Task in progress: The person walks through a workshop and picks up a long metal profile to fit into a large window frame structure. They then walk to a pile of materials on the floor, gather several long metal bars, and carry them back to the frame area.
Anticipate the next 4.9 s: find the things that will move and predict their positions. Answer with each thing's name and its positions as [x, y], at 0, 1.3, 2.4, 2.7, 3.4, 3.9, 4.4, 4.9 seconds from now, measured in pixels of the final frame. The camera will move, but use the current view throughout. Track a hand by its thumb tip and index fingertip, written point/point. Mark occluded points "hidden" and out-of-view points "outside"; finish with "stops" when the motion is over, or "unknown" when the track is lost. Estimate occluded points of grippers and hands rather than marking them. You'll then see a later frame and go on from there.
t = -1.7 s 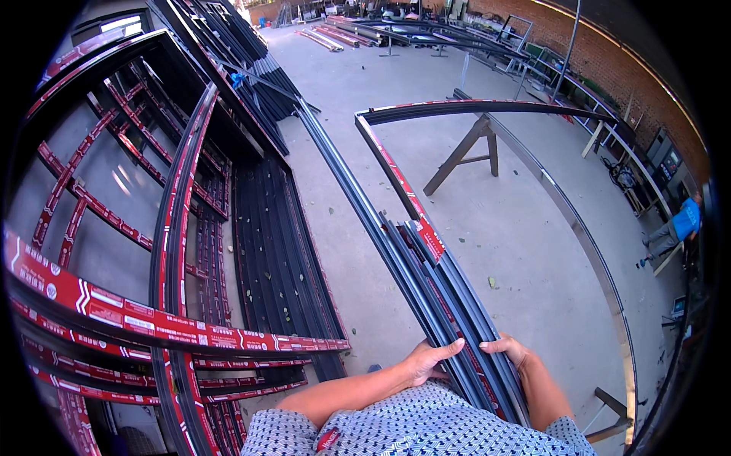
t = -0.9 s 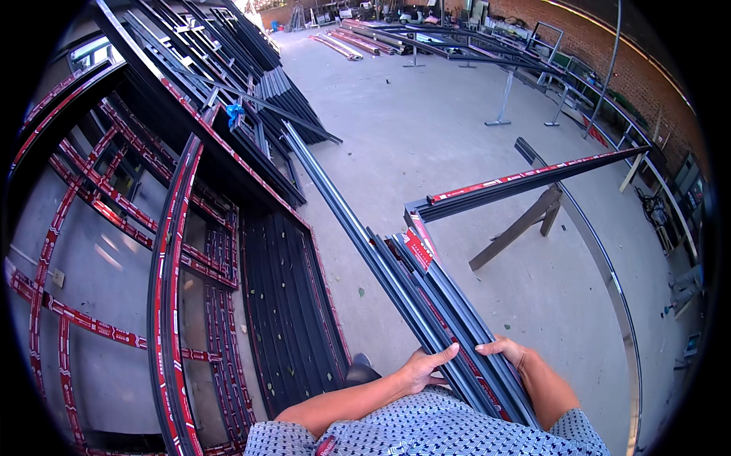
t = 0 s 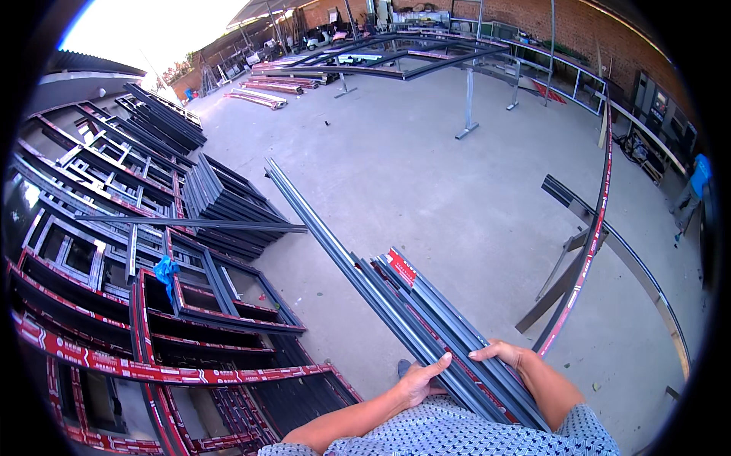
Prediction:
bundle of short grey metal profiles: [457, 340] [375, 129] [355, 77] [353, 69] [348, 65] stops
long grey metal profile: [413, 336] [356, 131] [343, 80] [342, 72] stops
left hand: [447, 355]/[449, 358] [364, 125]/[372, 141] [345, 74]/[353, 84] [345, 67]/[351, 76] [335, 61]/[343, 67] stops
right hand: [472, 361]/[466, 357] [376, 126]/[382, 142] [354, 72]/[360, 85] [354, 64]/[357, 77] [344, 58]/[345, 68] [340, 58]/[341, 67] unknown

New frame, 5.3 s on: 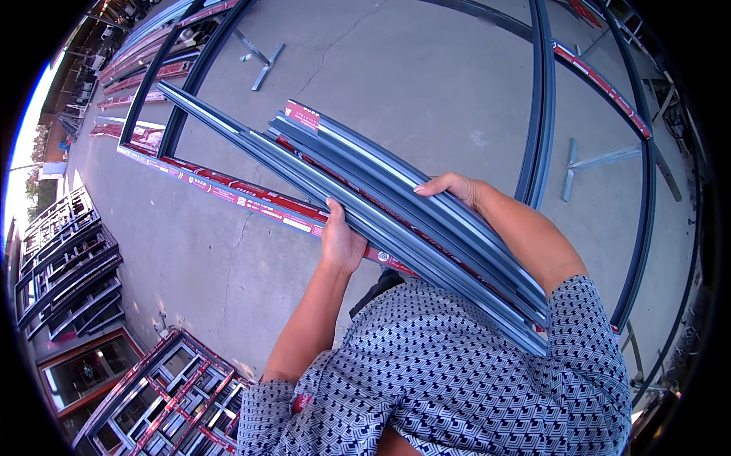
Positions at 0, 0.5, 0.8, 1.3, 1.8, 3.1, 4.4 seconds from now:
bundle of short grey metal profiles: [405, 205] [406, 204] [408, 207] [410, 210] [407, 211] [412, 206] [425, 189]
long grey metal profile: [377, 234] [366, 233] [366, 232] [367, 232] [365, 235] [362, 234] [377, 222]
left hand: [331, 195]/[361, 190] [342, 198]/[343, 212] [350, 203]/[348, 209] [339, 219]/[342, 215] [327, 232]/[330, 221] [387, 214]/[369, 223] [408, 195]/[384, 204]
right hand: [421, 190]/[409, 201] [420, 186]/[407, 203] [421, 185]/[405, 208] [427, 178]/[407, 203] [431, 180]/[407, 203] [439, 187]/[411, 216] [451, 185]/[426, 205]

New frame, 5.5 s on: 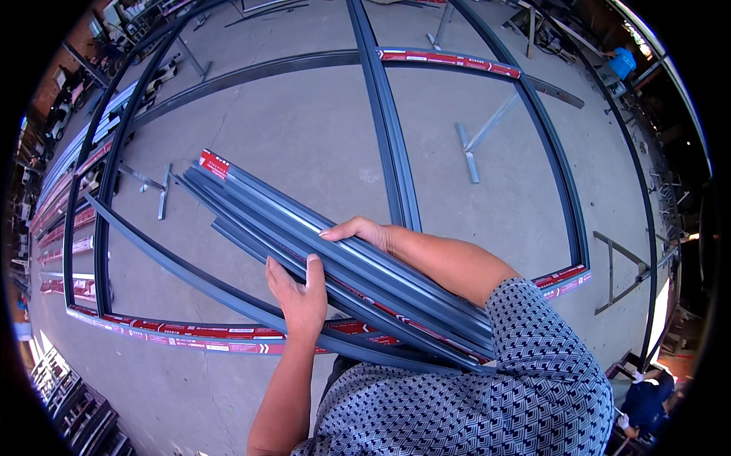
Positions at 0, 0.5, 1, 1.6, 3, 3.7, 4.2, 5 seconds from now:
bundle of short grey metal profiles: [331, 268] [335, 263] [336, 259] [346, 254] [440, 343] [465, 401] [515, 420] [519, 357]
left hand: [313, 261]/[273, 255] [313, 252]/[271, 247] [316, 248]/[275, 247] [312, 234]/[285, 227] [367, 324]/[404, 257] [431, 423]/[453, 316] [497, 442]/[525, 372] [496, 383]/[495, 337]
right hand: [324, 231]/[315, 252] [329, 228]/[311, 246] [332, 227]/[314, 241] [328, 224]/[317, 239] [389, 370]/[391, 299] [428, 443]/[470, 368] [472, 444]/[527, 403] [472, 393]/[497, 364]

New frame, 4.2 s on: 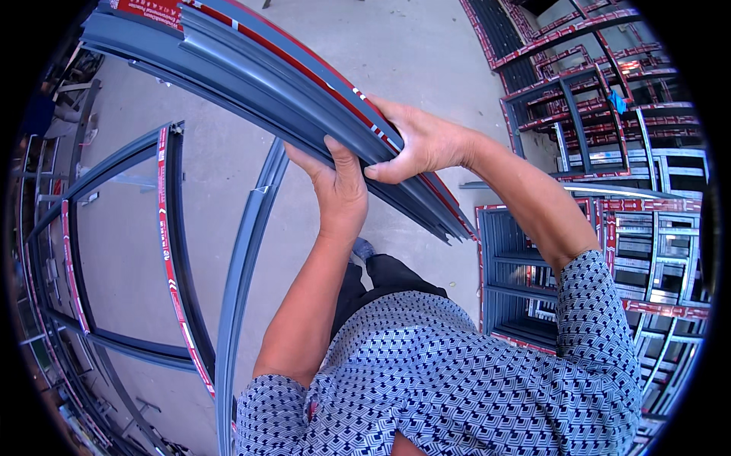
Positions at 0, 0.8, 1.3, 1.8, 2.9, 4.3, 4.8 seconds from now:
bundle of short grey metal profiles: [348, 131] [370, 135] [353, 156] [357, 186] [427, 267] [445, 229] [444, 224]
left hand: [340, 151]/[295, 129] [383, 161]/[342, 161] [376, 180]/[354, 179] [388, 209]/[376, 208] [414, 260]/[397, 221] [427, 239]/[425, 193] [433, 245]/[431, 205]
right hand: [375, 186]/[353, 120] [394, 190]/[380, 159] [386, 206]/[374, 181] [391, 229]/[378, 199] [423, 256]/[404, 217] [456, 252]/[431, 195] [451, 253]/[446, 198]

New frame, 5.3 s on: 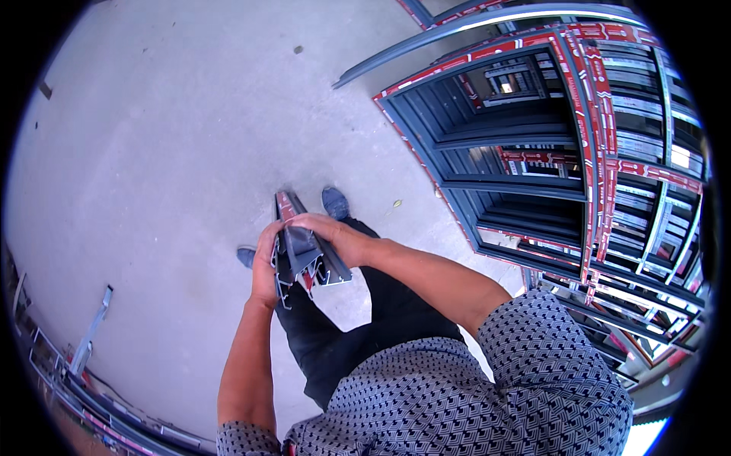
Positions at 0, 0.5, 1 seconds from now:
left hand: [296, 259]/[284, 225] [311, 269]/[289, 224] [287, 272]/[278, 232]
right hand: [315, 264]/[295, 226] [334, 275]/[299, 228] [323, 280]/[284, 231]

